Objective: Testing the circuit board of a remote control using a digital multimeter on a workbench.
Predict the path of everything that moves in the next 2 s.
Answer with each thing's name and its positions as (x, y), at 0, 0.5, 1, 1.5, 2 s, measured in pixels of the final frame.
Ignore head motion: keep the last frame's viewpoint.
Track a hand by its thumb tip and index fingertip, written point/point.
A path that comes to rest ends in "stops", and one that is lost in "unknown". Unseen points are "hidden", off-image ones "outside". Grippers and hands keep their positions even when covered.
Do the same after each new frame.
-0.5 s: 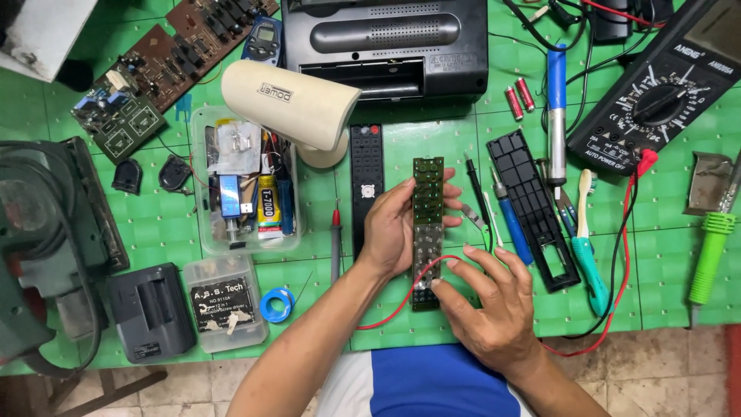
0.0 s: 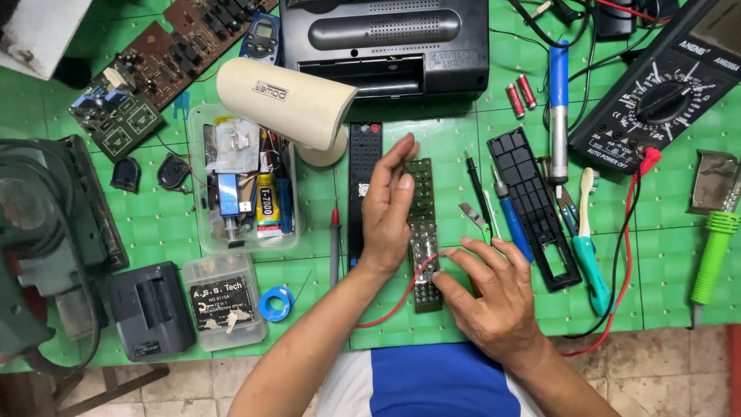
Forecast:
left hand: (407, 178)/(408, 142) (395, 172)/(425, 154) (392, 195)/(417, 172) (406, 297)/(402, 298) (413, 281)/(413, 284)
right hand: (445, 276)/(436, 277) (444, 275)/(434, 275) (430, 280)/(437, 278) (430, 286)/(431, 277) (434, 289)/(432, 274)

